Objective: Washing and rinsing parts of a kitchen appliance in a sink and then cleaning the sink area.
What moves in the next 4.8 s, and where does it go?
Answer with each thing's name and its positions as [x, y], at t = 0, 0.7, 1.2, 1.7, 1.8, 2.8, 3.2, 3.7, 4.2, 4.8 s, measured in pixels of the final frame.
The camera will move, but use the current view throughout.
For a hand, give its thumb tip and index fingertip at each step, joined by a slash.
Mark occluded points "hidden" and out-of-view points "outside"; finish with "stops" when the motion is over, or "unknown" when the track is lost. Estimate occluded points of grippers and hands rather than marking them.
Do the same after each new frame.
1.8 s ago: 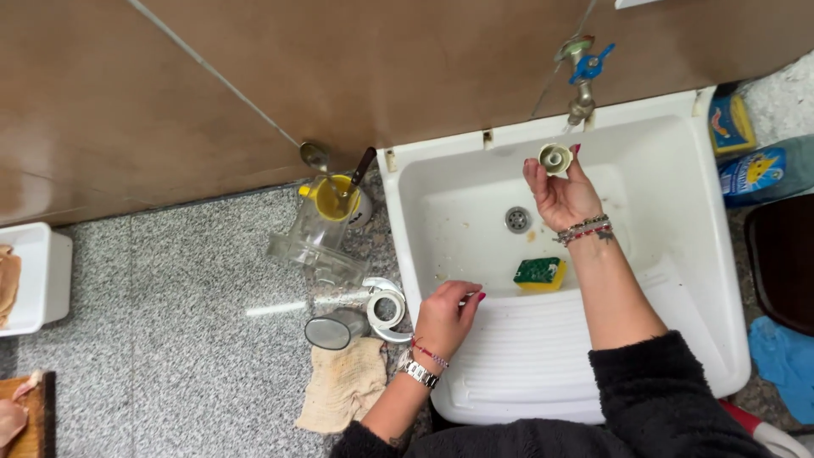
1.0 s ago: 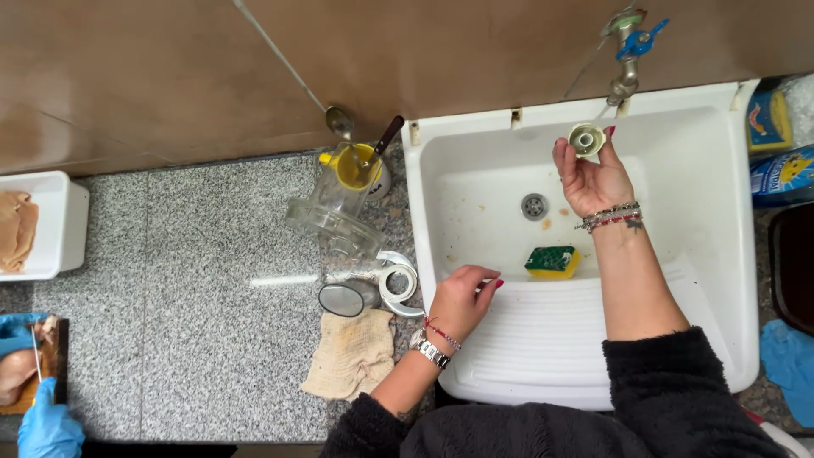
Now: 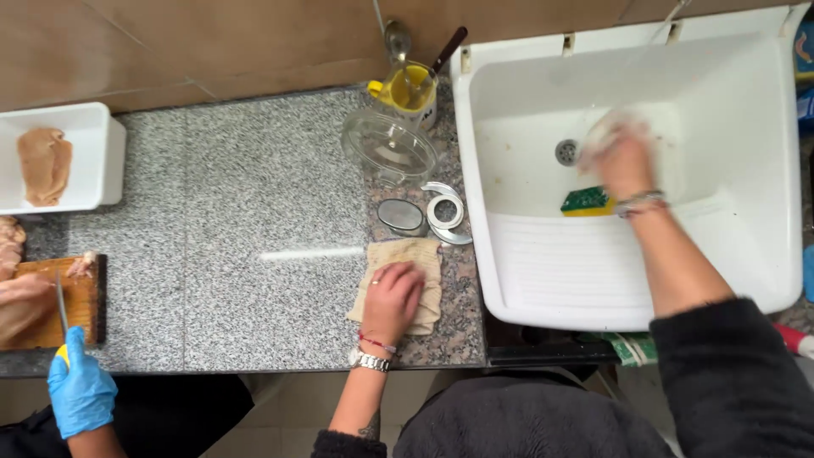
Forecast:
white plastic food processor spindle: [600, 137] [444, 129] stops
yellow and green sponge: [588, 201] [588, 201] [588, 201] [588, 201] [588, 201] [626, 137] [640, 129] [635, 116] [485, 128] [550, 177]
beige dishcloth: [399, 285] [399, 285] [399, 285] [399, 280] [403, 281] [396, 268] stops
left hand: [417, 281]/[417, 270] [434, 290]/[420, 268] [428, 285]/[415, 264] [385, 277]/[349, 254] [387, 286]/[358, 271] [554, 231]/[560, 183] [527, 216]/[533, 205] [529, 215]/[531, 207] [525, 219]/[529, 208] [521, 223]/[524, 215]
right hand: [594, 144]/[619, 119] [443, 147]/[447, 115] unknown

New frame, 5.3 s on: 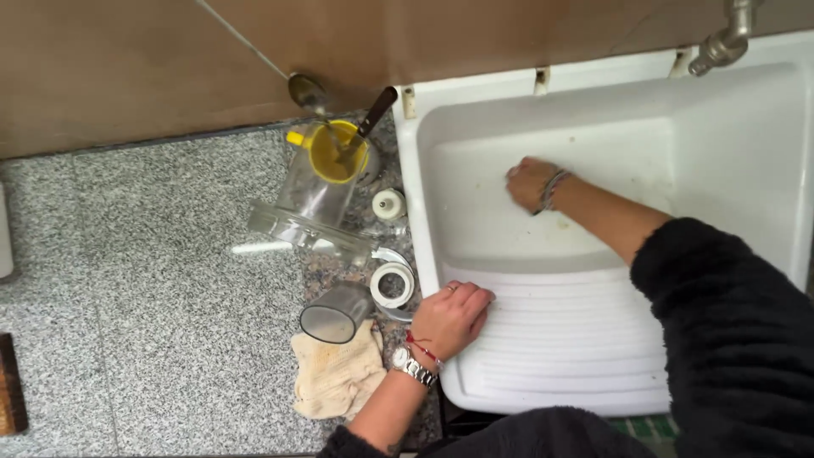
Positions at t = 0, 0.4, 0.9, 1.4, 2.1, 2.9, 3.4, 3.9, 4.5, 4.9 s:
yellow and green sponge: [501, 189] [484, 173] [493, 148] [634, 143] [622, 192] [570, 190] [670, 167] stops
left hand: [483, 306]/[487, 297] [483, 302]/[486, 291] [481, 302]/[486, 293] [479, 301]/[483, 292] [477, 300]/[483, 292] [473, 299]/[478, 290] [475, 294]/[478, 285] [477, 299]/[481, 289] [536, 279]/[533, 273] [545, 233]/[539, 223]
right hand: [529, 198]/[530, 201] [495, 180]/[498, 183] [498, 158]/[494, 162] [644, 137]/[628, 142] [612, 201]/[647, 180] [572, 187]/[581, 179] [579, 203]/[607, 172] [539, 213]/[550, 172] [543, 204]/[538, 181] [547, 195]/[538, 185]

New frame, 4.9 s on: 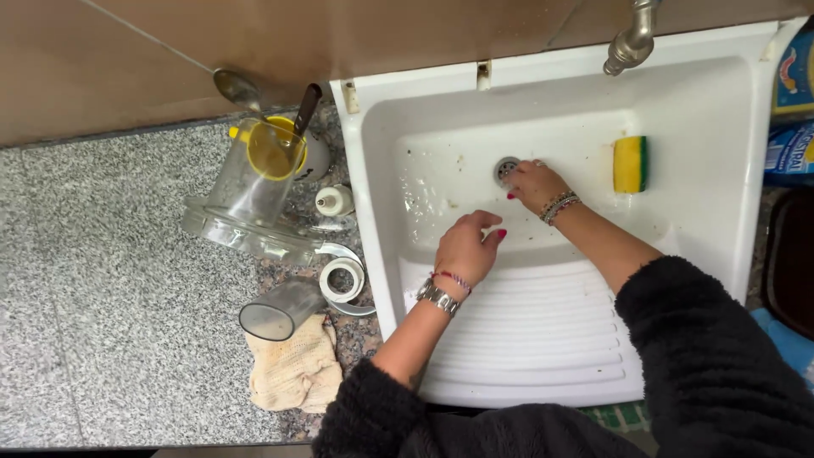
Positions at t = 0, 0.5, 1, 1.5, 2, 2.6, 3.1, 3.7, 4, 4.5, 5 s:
yellow and green sponge: [630, 164] [630, 164] [630, 164] [611, 160] [463, 144] [474, 196] [457, 175] [436, 149] [538, 160] [604, 137] [574, 136]
clump of food scraps: [511, 174] [485, 210] [435, 213] [423, 261] [424, 262] [424, 262] [425, 258] [427, 249] [434, 262] stops
left hand: [500, 233]/[496, 222] [460, 192]/[484, 194] [426, 195]/[437, 188] [417, 249]/[429, 241] [420, 256]/[430, 249] [415, 255]/[427, 245] [415, 251]/[429, 243] [421, 247]/[436, 240] [426, 250]/[441, 243] [430, 246]/[446, 242] [424, 251]/[440, 245]
right hand: [514, 192]/[506, 182] [494, 207]/[478, 202] [513, 205]/[501, 174] [588, 183]/[640, 147] [478, 156]/[470, 144] [474, 193]/[470, 201] [473, 202]/[472, 200] [455, 175]/[462, 175] [547, 160]/[544, 166] [605, 136]/[608, 127] [590, 144]/[580, 133]

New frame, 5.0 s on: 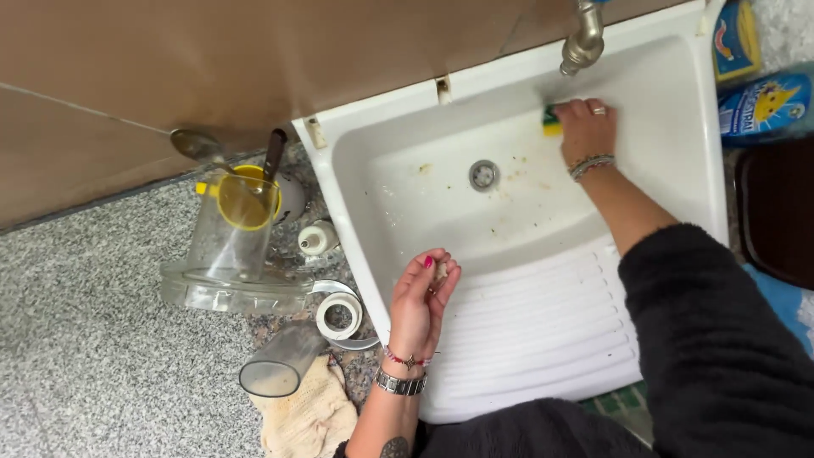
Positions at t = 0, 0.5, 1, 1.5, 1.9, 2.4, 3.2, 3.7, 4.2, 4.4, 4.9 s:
yellow and green sponge: [555, 121] [511, 157] [506, 125] [399, 186] [531, 144] [592, 121] stops
beige dishcloth: [305, 411] [305, 411] [305, 411] [305, 411] [305, 411] [305, 411] [305, 411] [305, 411] [305, 411] [305, 411] [329, 391]
clump of food scraps: [440, 270] [442, 273] [433, 278] [426, 282] [432, 284] [434, 289] [440, 310] [660, 447] hidden hidden hidden
left hand: [429, 262]/[443, 254] [430, 262]/[444, 255] [421, 267]/[437, 260] [415, 275]/[431, 267] [420, 275]/[436, 267] [421, 280]/[440, 272] [426, 298]/[446, 287] [670, 429]/[687, 431] [655, 448]/[649, 431] outside outside
right hand: [570, 126]/[558, 117] [515, 156]/[523, 137] [513, 124]/[514, 111] [410, 163]/[391, 170] [548, 142]/[532, 139] [499, 171]/[477, 170] [557, 237]/[563, 188] outside outside outside outside/[615, 453]

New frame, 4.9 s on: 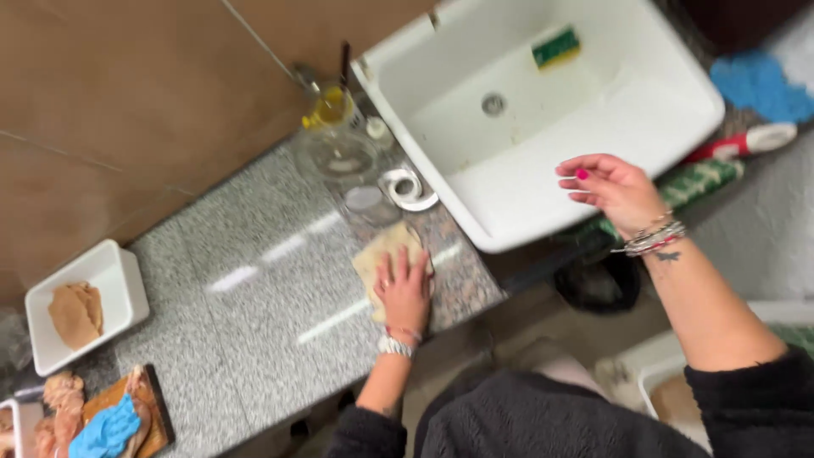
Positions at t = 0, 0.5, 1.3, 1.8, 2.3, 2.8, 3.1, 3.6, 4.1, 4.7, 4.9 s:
yellow and green sponge: [556, 48] [556, 48] [556, 48] [556, 48] [546, 50] [473, 98] [418, 143] [452, 178] [441, 167] [475, 149] [509, 141]
beige dishcloth: [392, 263] [414, 262] [400, 284] [404, 280] [405, 284] [409, 290] [413, 287] [414, 291] [414, 293] [409, 290] [406, 291]
left hand: [431, 274]/[422, 249] [398, 237]/[401, 242] [409, 237]/[400, 244] [411, 228]/[400, 234] [409, 236]/[398, 240] stops
right hand: [582, 175]/[570, 167] outside [477, 17]/[472, 19] [457, 39]/[444, 53] [549, 87]/[534, 64] [479, 90]/[480, 90] [422, 133]/[415, 135] [453, 166]/[449, 177] [446, 169]/[443, 179] [475, 153]/[477, 159] [512, 151]/[515, 153]

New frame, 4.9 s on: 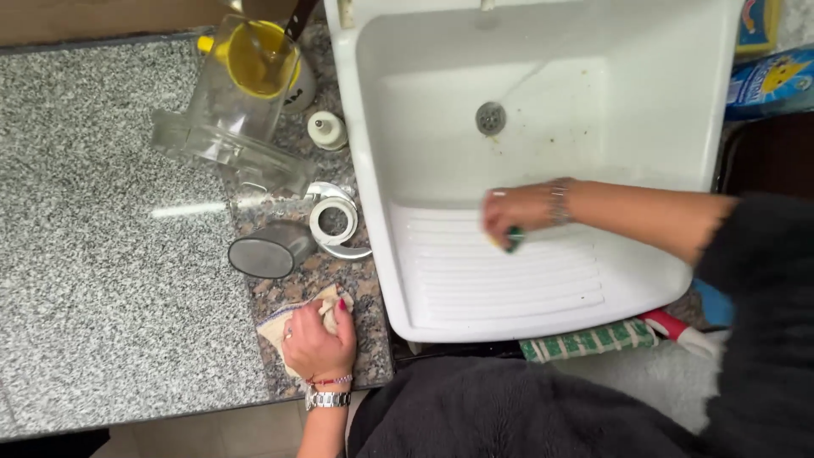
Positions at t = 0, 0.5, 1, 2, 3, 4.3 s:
yellow and green sponge: [510, 237] [562, 101] [537, 180] [528, 110] [554, 148] [510, 115]
right hand: [505, 243]/[507, 247] [567, 102]/[558, 103] [534, 178]/[550, 161] [527, 123]/[541, 107] [556, 155]/[550, 146] [525, 103]/[506, 103]

